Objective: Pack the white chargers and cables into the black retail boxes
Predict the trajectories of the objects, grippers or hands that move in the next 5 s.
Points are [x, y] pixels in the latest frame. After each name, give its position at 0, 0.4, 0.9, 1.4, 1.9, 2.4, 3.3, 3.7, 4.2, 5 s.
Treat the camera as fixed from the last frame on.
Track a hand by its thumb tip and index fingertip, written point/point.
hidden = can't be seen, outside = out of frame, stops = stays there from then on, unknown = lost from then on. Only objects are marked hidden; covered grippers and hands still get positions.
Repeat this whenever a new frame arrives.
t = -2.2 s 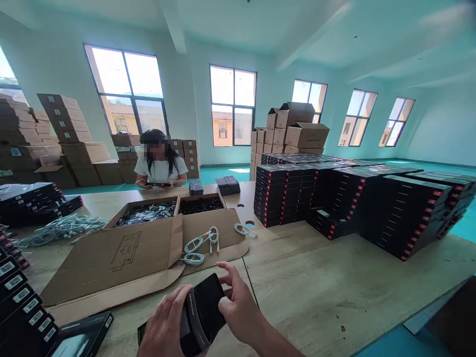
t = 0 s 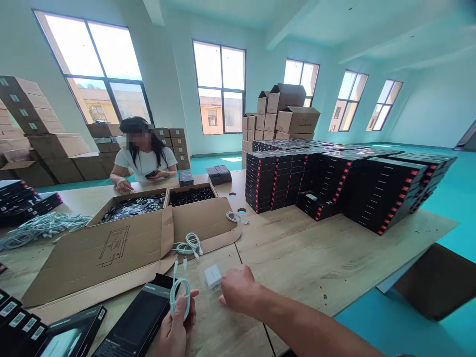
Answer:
clear tray with white charger: [216, 285] [216, 285] [216, 285] [216, 285] [216, 285] [216, 285] [216, 285] [216, 285] [225, 276] [200, 285]
coiled white cable: [180, 296] [176, 301] [197, 303] [201, 294] [197, 300] [192, 298] [197, 292] [224, 294] [244, 272] [209, 302]
left hand: [185, 293]/[197, 295] [169, 299]/[190, 292] [204, 304]/[205, 303] unknown
right hand: [222, 300]/[225, 295] [226, 291]/[229, 294] [198, 286]/[200, 291] [216, 291]/[220, 303] [202, 287]/[196, 280] [220, 271]/[223, 271] [200, 289]/[200, 288] [224, 255]/[214, 267] [244, 246]/[239, 249] [219, 308]/[215, 269]

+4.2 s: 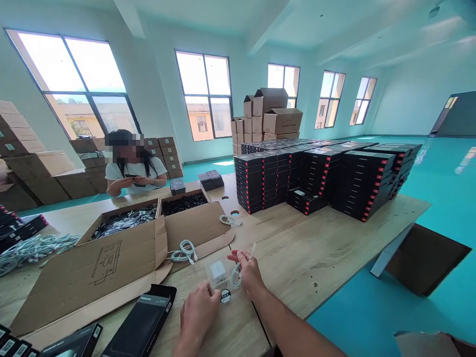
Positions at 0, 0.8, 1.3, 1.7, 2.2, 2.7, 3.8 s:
clear tray with white charger: [220, 281] [195, 292] [195, 294] [179, 306] [181, 308] [184, 307] [184, 315]
coiled white cable: [238, 274] [205, 308] [204, 312] [198, 316] [200, 318] [200, 327] [198, 339]
left hand: [218, 292]/[212, 298] [196, 303]/[186, 296] [201, 303]/[188, 294] [184, 307]/[179, 281] [192, 312]/[183, 285] [193, 304]/[185, 282] [191, 323]/[182, 288]
right hand: [236, 249]/[233, 252] [215, 312]/[210, 275] [207, 300]/[205, 284] [210, 286]/[203, 283] [207, 280]/[209, 282] [200, 284]/[197, 283] [213, 319]/[190, 289]

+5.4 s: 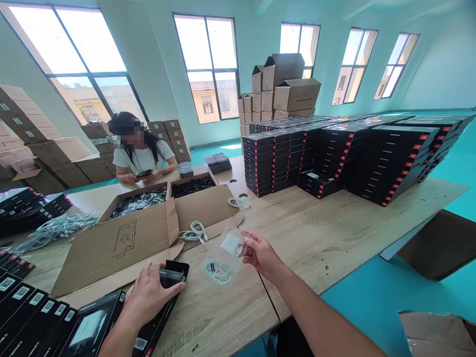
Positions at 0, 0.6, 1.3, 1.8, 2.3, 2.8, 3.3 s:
black retail box: [158, 307] [176, 279] [196, 285] [191, 285] [195, 291] [194, 297] [194, 288]
clear tray with white charger: [226, 255] [209, 248] [184, 260] [181, 277] [193, 292] [192, 297] [190, 282]
coiled white cable: [217, 271] [197, 260] hidden hidden hidden hidden hidden
left hand: [180, 277]/[166, 267] [198, 284]/[186, 245] [202, 283]/[155, 266] [174, 286]/[175, 273] [177, 293]/[174, 287] [170, 294]/[179, 286] [203, 294]/[173, 271]
right hand: [243, 239]/[242, 231] [226, 245]/[224, 225] [198, 249]/[185, 251] [196, 251]/[182, 259] [209, 275]/[204, 269] [196, 279]/[192, 280] [201, 265]/[196, 257]

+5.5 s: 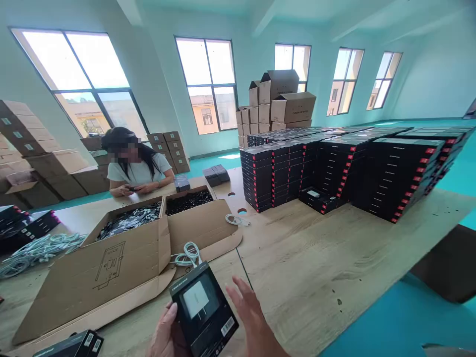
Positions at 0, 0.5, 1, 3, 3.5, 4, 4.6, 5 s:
black retail box: [203, 312] [185, 331] [198, 344] outside stops
clear tray with white charger: hidden hidden outside [227, 319] stops
coiled white cable: [192, 252] [192, 252] [192, 252] [198, 318] [205, 325] [202, 322] [196, 329] [204, 323]
left hand: [181, 298]/[192, 288] [197, 324]/[169, 294] outside/[202, 310] [194, 322]/[196, 313] unknown
right hand: [218, 349]/[220, 294] outside/[194, 319] [225, 333]/[205, 305] [211, 282]/[212, 278] [226, 320]/[228, 330] [211, 328]/[215, 337] [219, 288]/[215, 292] [230, 295]/[221, 286]

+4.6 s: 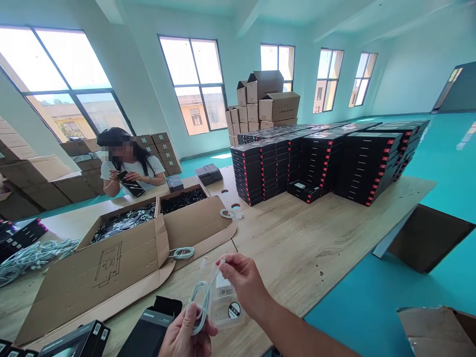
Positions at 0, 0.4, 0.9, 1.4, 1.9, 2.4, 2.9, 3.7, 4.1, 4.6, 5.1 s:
clear tray with white charger: [226, 295] [226, 295] [226, 295] [226, 295] [226, 295] [215, 278] [208, 290] [207, 286] [203, 303] [200, 307] [199, 307]
coiled white cable: [199, 304] [206, 301] [200, 302] [205, 303] [246, 275] [224, 291] [223, 302] [220, 301] [217, 323] [215, 324] [213, 321]
left hand: [201, 299]/[209, 320] [211, 303]/[213, 323] [207, 302]/[207, 312] [212, 298]/[215, 305] [215, 307]/[208, 313] [215, 294]/[211, 281] [212, 302]/[210, 291] [218, 294]/[210, 288] [201, 309]/[192, 280] [205, 310]/[188, 283] [205, 309]/[189, 281]
right hand: [218, 266]/[214, 271] [228, 274]/[219, 267] [202, 288]/[203, 295] [203, 281]/[205, 266] [240, 239]/[240, 252] [225, 269]/[220, 256] [224, 294]/[219, 268] [220, 294]/[215, 282] [222, 304]/[213, 291] [214, 296]/[220, 297] [210, 284]/[215, 279]

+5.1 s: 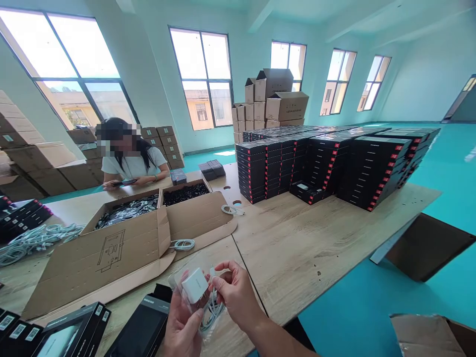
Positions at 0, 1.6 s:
coiled white cable: [211, 310] [203, 321]
left hand: [204, 299]/[188, 271] [190, 306]/[180, 273]
right hand: [209, 276]/[214, 271] [213, 308]/[198, 268]

